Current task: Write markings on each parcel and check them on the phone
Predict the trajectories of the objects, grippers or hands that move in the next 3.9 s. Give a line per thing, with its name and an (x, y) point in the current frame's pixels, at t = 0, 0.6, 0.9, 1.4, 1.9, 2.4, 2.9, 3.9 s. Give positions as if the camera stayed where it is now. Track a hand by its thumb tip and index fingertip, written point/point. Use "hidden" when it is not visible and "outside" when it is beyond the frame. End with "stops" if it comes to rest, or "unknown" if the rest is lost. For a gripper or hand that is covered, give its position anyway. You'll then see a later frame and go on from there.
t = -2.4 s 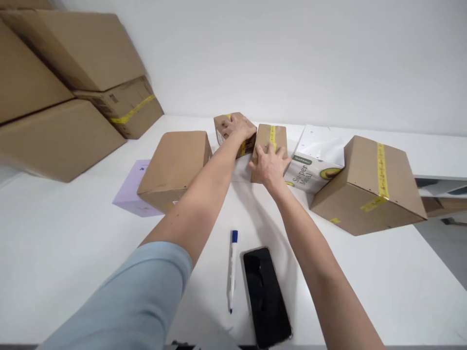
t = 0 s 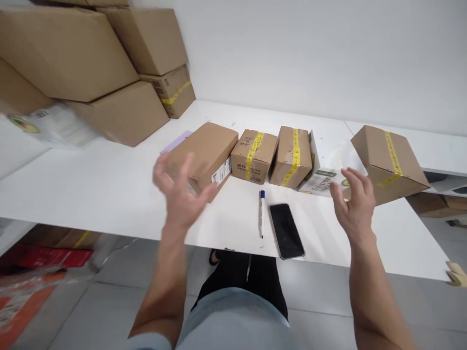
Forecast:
lilac box: (176, 143) (183, 148) (184, 156) (203, 210) (243, 210) (242, 209) (225, 218) (229, 218)
black smartphone: (287, 230) (287, 230) (285, 226) (288, 230) (287, 224) (296, 228) stops
left hand: (221, 183)/(207, 155) (202, 168)/(190, 144) (187, 172)/(169, 155) (209, 242)/(186, 221) (250, 242)/(221, 213) (249, 243)/(213, 221) (216, 262)/(220, 249) (206, 221)/(208, 199)
right hand: (328, 183)/(334, 167) (291, 221)/(290, 212) (281, 236)/(288, 224) (258, 227)/(260, 218) (284, 238)/(299, 222) (268, 240)/(269, 224) (236, 241)/(253, 216) (243, 233)/(251, 204)

